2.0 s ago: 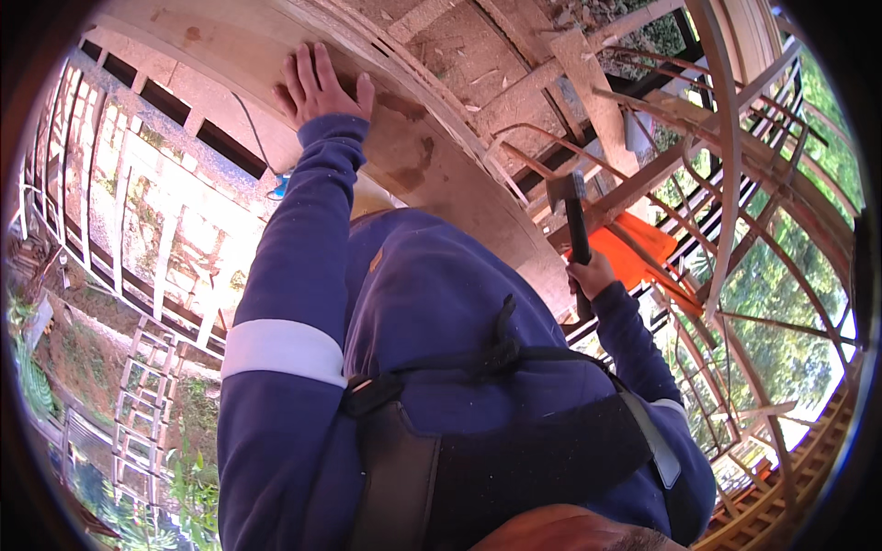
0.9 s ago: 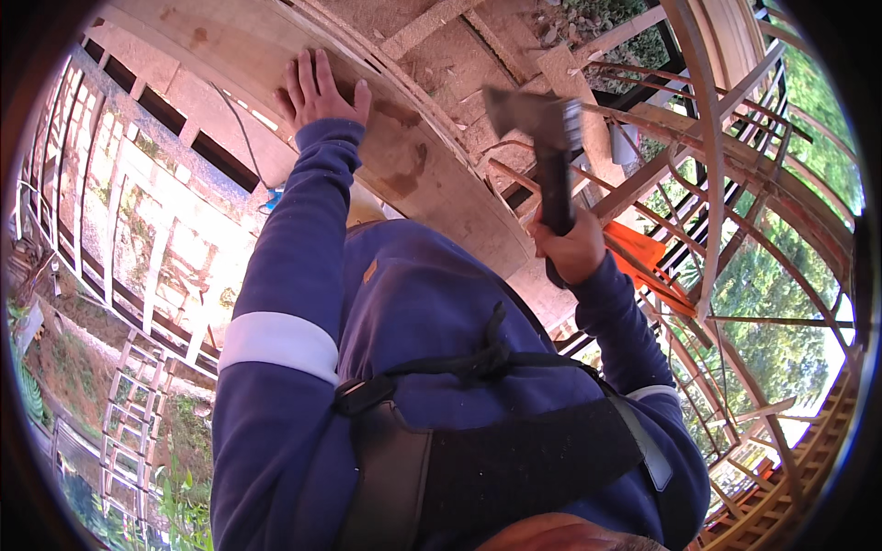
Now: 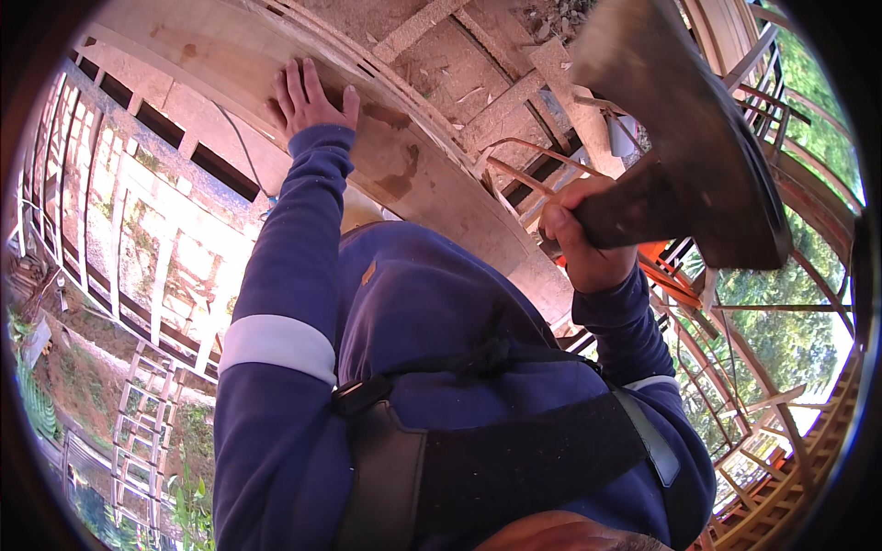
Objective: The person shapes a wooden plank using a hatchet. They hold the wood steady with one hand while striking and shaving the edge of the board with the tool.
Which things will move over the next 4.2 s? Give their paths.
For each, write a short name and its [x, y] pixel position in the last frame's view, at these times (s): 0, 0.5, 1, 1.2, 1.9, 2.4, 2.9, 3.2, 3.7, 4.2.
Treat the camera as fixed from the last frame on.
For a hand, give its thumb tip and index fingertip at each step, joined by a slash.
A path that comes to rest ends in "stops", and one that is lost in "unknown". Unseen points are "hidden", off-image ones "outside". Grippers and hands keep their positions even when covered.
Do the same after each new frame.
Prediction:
black-handled hatchet: [668, 186] [532, 183] [550, 245] [546, 215] [465, 190] [478, 177] [484, 166] [489, 168] [487, 171] [478, 178]
right hand: [547, 212]/[556, 212] [527, 244]/[537, 241] [550, 281]/[555, 279] [535, 261]/[543, 259] [468, 229]/[473, 203] [468, 218]/[478, 200] [475, 212]/[484, 195] [478, 210]/[487, 194] [479, 212]/[487, 197] [473, 219]/[480, 205]

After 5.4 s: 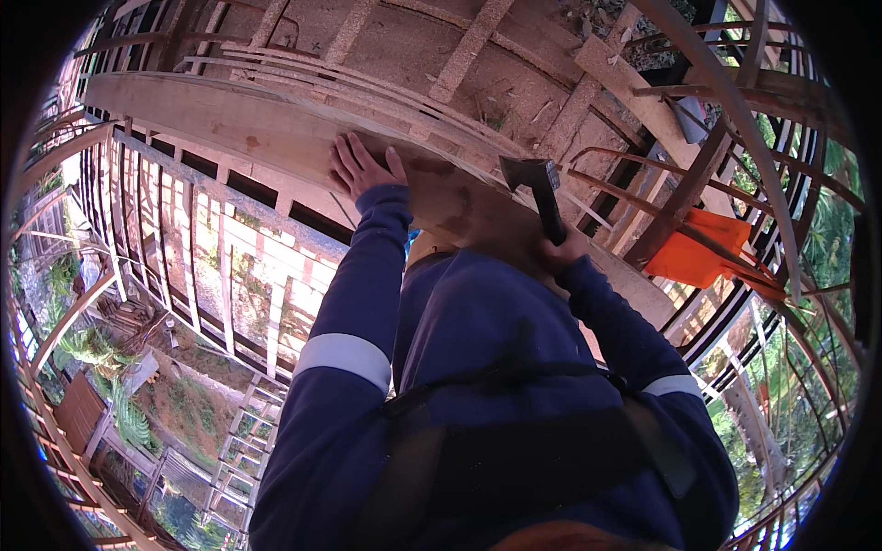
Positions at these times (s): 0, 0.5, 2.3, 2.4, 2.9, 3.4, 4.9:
black-handled hatchet: [543, 197] [536, 181] outside [592, 114] outside [558, 20] [569, 216]
right hand: [541, 239]/[547, 224] [547, 231]/[548, 223] [471, 14]/outside [557, 180]/[565, 170] [507, 53]/[511, 54] [517, 118]/[523, 110] [594, 263]/[601, 260]

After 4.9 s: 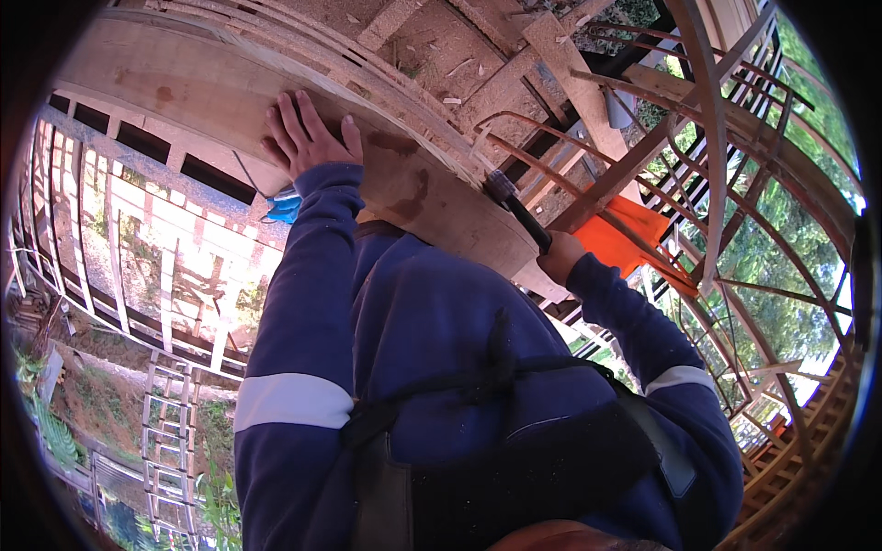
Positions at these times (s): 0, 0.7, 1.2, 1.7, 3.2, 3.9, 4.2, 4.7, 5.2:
black-handled hatchet: [517, 209] [522, 181] [520, 212] [526, 221] [695, 163] [715, 253] [567, 236] [555, 238] [495, 212]
right hand: [537, 259]/[543, 255] [538, 240]/[545, 234] [543, 259]/[551, 255] [544, 257]/[548, 249] [587, 210]/[595, 209] [567, 253]/[573, 251] [573, 279]/[578, 278] [534, 256]/[541, 244] [481, 238]/[494, 206]

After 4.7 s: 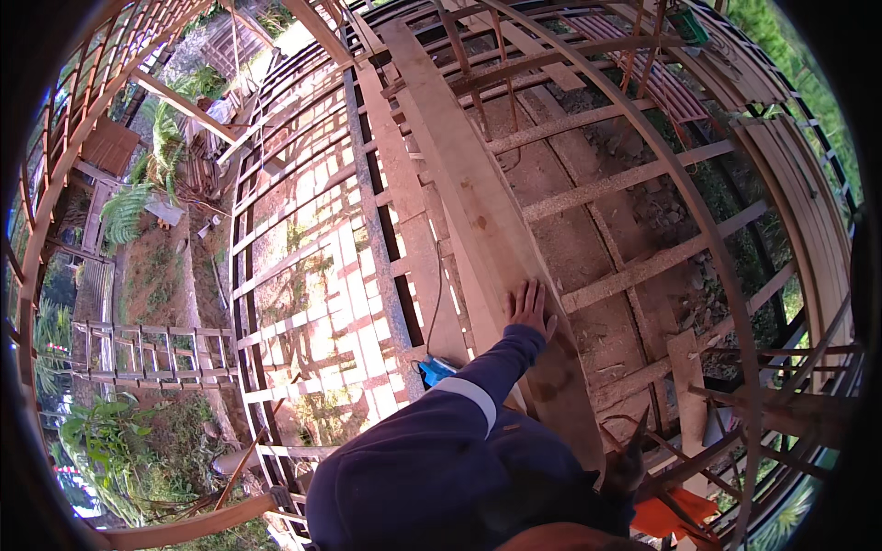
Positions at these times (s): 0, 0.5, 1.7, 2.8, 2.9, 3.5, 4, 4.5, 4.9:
black-handled hatchet: [633, 448] [595, 437] [587, 427] [418, 402] [415, 401] [452, 399] [498, 376] [531, 336] [543, 363]
long thick wooden plank: [503, 255] [503, 255] [503, 255] [524, 293] [523, 289] [520, 258] [513, 253] [505, 231] [474, 206]
left hand: [554, 317]/[540, 283] [499, 385]/[496, 360] [499, 263]/[509, 256] [505, 227]/[516, 228] [504, 226]/[515, 226] [485, 219]/[518, 208] [486, 224]/[517, 207] [491, 230]/[517, 206] [473, 234]/[496, 215]
right hand: [613, 457]/[621, 450] [576, 450]/[596, 435] [567, 445]/[594, 436] [410, 382]/[403, 394] [409, 381]/[401, 393] [440, 384]/[440, 399] [473, 370]/[487, 385] [502, 336]/[516, 338] [514, 364]/[525, 363]

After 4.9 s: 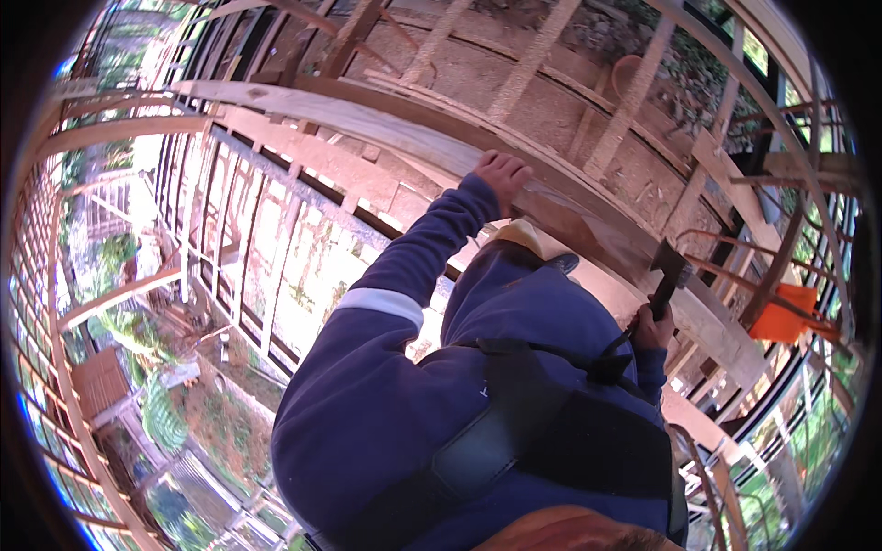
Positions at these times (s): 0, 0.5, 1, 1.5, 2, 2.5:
black-handled hatchet: [666, 284] [645, 269] [610, 264] [519, 223] [565, 228] [563, 234]
long thick wooden plank: [510, 186] [499, 181] [524, 199] [551, 209] [508, 188] [507, 187]
left hand: [515, 206]/[526, 171] [519, 206]/[528, 175] [473, 193]/[495, 155] [470, 186]/[488, 153] [481, 191]/[493, 155] [477, 190]/[489, 156]
right hand: [645, 303]/[649, 292] [624, 289]/[633, 285] [595, 288]/[617, 284] [532, 268]/[547, 263] [566, 274]/[577, 269] [568, 277]/[578, 274]

